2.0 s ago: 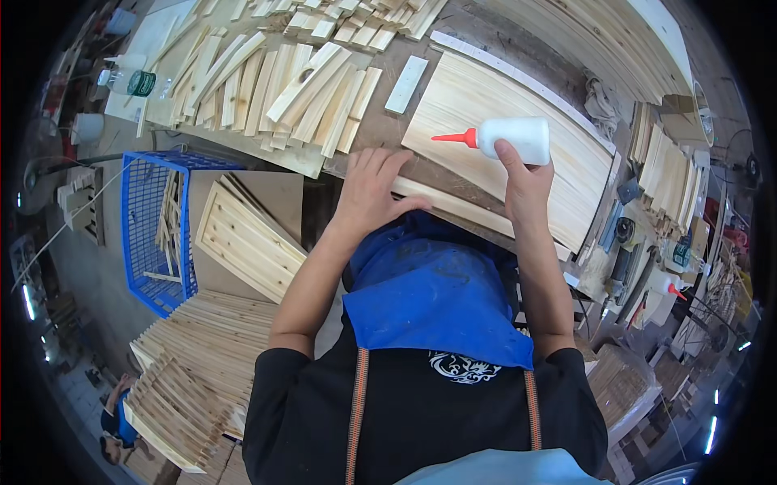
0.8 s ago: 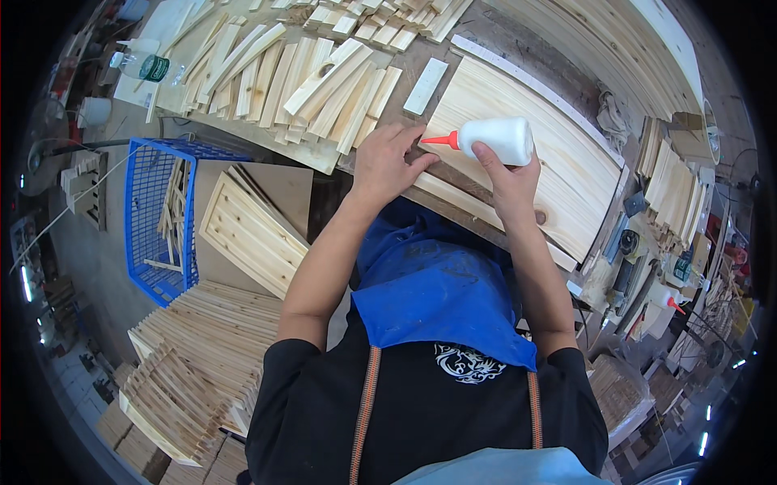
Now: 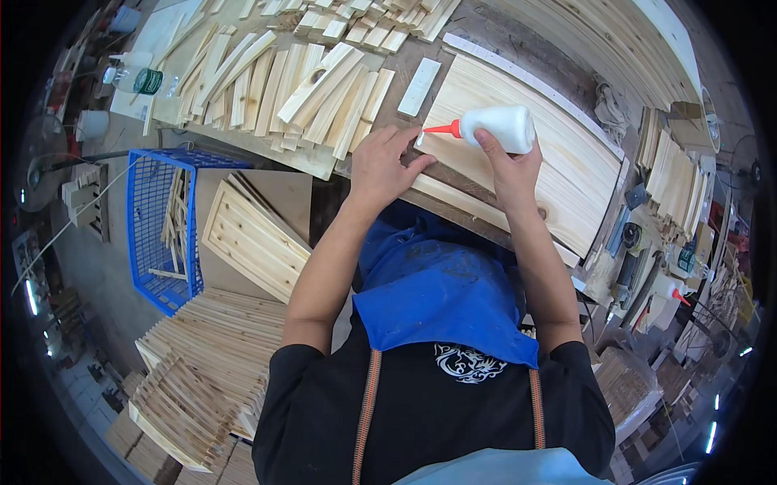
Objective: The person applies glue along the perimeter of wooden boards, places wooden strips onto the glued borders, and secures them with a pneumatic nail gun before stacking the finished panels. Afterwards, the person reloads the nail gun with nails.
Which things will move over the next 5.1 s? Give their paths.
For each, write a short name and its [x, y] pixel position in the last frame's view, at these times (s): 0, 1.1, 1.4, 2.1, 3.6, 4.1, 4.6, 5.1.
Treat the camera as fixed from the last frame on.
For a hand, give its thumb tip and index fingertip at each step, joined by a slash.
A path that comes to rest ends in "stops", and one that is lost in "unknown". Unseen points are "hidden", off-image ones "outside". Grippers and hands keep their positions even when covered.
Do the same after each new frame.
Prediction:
white glue bottle with red nozzle: [493, 127] [533, 57] [547, 58] [605, 102] [670, 194] [665, 218] [647, 264] [639, 284]
left hand: [432, 161]/[420, 132] [441, 153]/[429, 123] [446, 151]/[435, 122] [460, 151]/[451, 121] [471, 150]/[466, 123] [472, 152]/[465, 124] [474, 154]/[471, 124] [474, 162]/[473, 129]
right hand: [476, 133]/[496, 114] [521, 53]/[533, 49] [537, 54]/[549, 50] [599, 96]/[606, 95] [668, 188]/[670, 191] [664, 212]/[667, 212] [647, 261]/[651, 257] [637, 280]/[642, 277]

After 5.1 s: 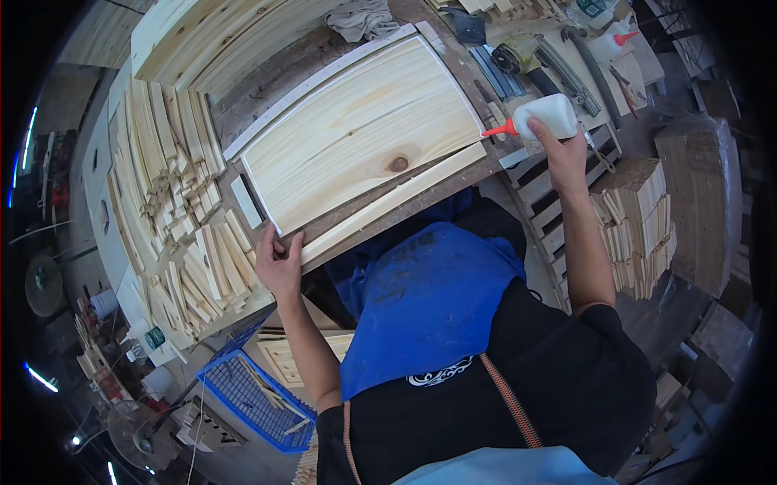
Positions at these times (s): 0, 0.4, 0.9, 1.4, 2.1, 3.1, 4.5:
white glue bottle with red nozzle: [540, 119] [503, 119] [439, 137] [380, 160] [312, 192] [305, 49] [310, 43]
long wooden strip: [392, 201] [392, 201] [392, 201] [392, 201] [392, 201] [370, 229] [322, 150]
left hand: [298, 235]/[272, 223] [298, 241]/[270, 227] [293, 246]/[266, 236] [287, 257]/[262, 246] [283, 268]/[258, 257] [239, 259]/[222, 258] [308, 167]/[305, 152]
right hand: [531, 121]/[538, 107] [488, 129]/[495, 111] [405, 168]/[417, 136] [334, 209]/[341, 173] [271, 253]/[271, 222] [277, 50]/[264, 63] [541, 107]/[536, 102]

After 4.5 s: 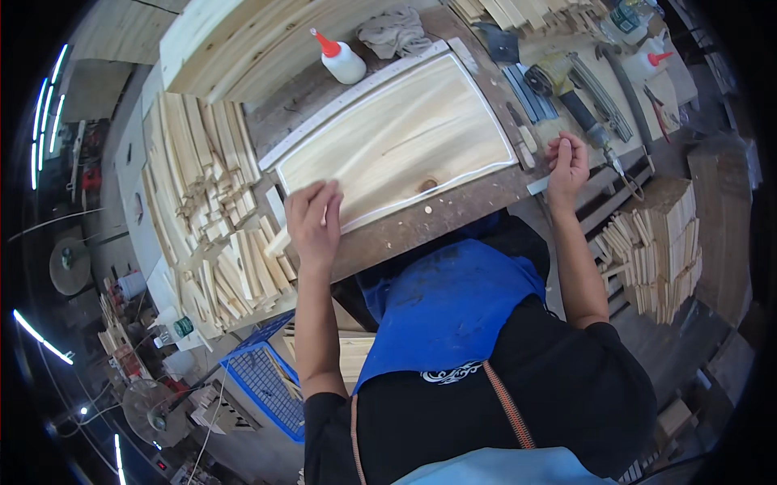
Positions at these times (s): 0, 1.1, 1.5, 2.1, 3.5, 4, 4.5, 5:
long wooden strip: [354, 169] [361, 101] [361, 99] [355, 101] [349, 122] stops
short plain wooden strip: hidden hidden hidden hidden [409, 200] [430, 186] [466, 113] [442, 109]
left hand: [339, 197]/[336, 185] [349, 116]/[349, 106] [350, 109]/[349, 101] [342, 111]/[339, 107] [378, 150]/[383, 150] [401, 165]/[404, 160] [411, 227]/[411, 222] [388, 235]/[386, 232]

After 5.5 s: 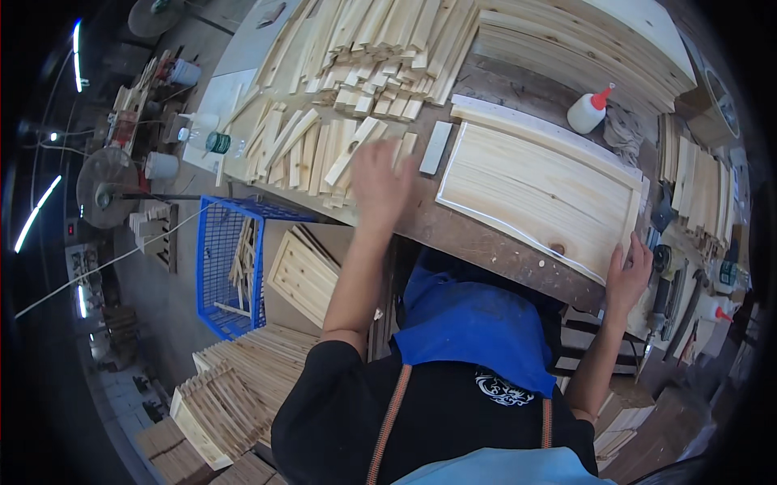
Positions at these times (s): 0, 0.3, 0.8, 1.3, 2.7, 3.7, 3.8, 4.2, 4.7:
short wooden strip with dark knot: [350, 150] [351, 147] [471, 198] [486, 218] [455, 154] [458, 145] stops
long wooden strip: hidden hidden hidden hidden hidden [430, 1] [389, 18] [544, 260] [565, 275]
left hand: [406, 156]/[396, 144] [358, 152]/[347, 142] [473, 197]/[474, 189] [475, 190]/[473, 179] [470, 160]/[461, 148] [398, 39]/[380, 40] [360, 85]/[350, 82] [431, 246]/[433, 226] [522, 269]/[538, 255]
right hand: [620, 250]/[631, 236] [587, 264]/[598, 246] [503, 256]/[498, 244] [508, 260]/[503, 257] [534, 273]/[536, 253] [539, 279]/[541, 262] [535, 277]/[536, 259] [589, 275]/[580, 262] [592, 286]/[581, 281]

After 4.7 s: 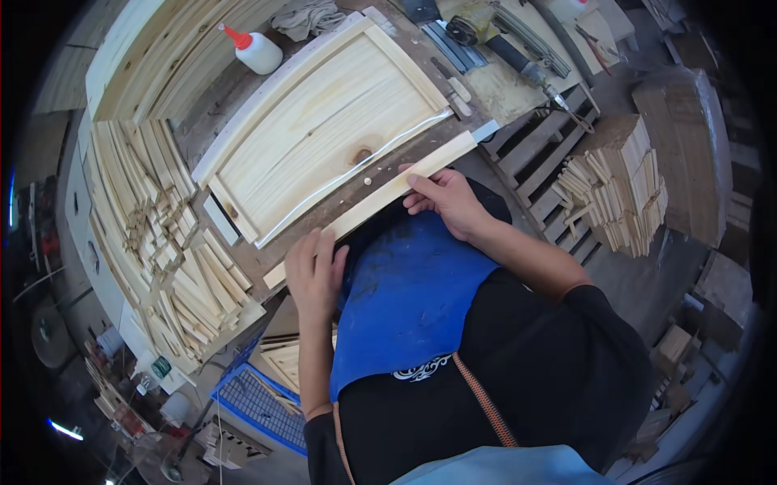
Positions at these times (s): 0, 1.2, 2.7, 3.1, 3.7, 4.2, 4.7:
long wooden strip: [374, 204] [353, 182] [349, 183] [365, 170] [353, 184] [347, 190] [347, 190]
olive-green pneumatic nail gun: [492, 44] [492, 44] [492, 44] [492, 44] [487, 16] [396, 2] [377, 7]
left hand: [338, 249]/[325, 232] [333, 205]/[325, 183] [349, 175]/[343, 157] [369, 151]/[366, 133] [350, 166]/[342, 147] [341, 176]/[330, 159] [335, 183]/[323, 167]
right hand: [410, 176]/[401, 183] [450, 133]/[449, 119] [460, 105]/[458, 91] [496, 55]/[501, 35] [489, 31]/[492, 11] [380, 25]/[396, 24] [362, 28]/[381, 27]

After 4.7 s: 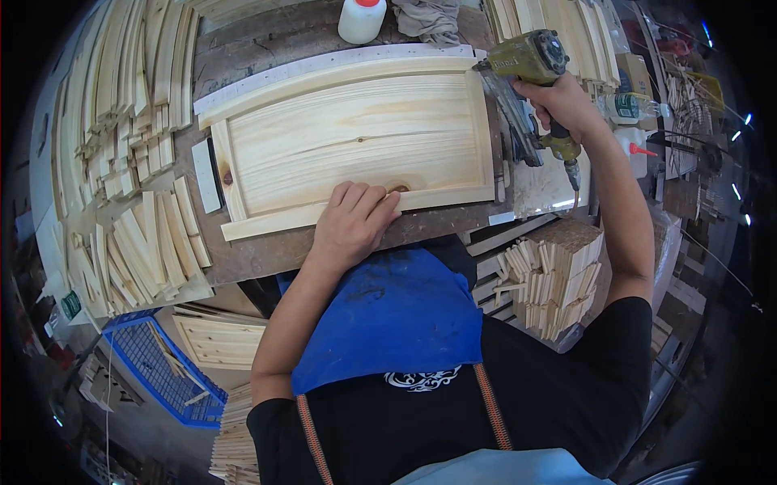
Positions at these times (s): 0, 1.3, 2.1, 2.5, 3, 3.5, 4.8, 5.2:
olive-green pneumatic nail gun: [535, 75] [550, 133] [545, 143] [552, 194] [547, 208] [546, 217] [561, 154] [561, 154]
left hand: [395, 215]/[396, 195] [401, 223]/[404, 206] [404, 220]/[406, 202] [406, 221]/[408, 204] [408, 221]/[410, 204] [407, 223]/[411, 206] [403, 236]/[404, 219] [382, 261]/[377, 247]
right hand: [514, 85]/[529, 98] [535, 157]/[533, 150] [532, 165]/[531, 158] [538, 213]/[539, 199] [536, 226]/[537, 209] [533, 233]/[534, 213] [511, 168]/[519, 146] [483, 177]/[484, 160]

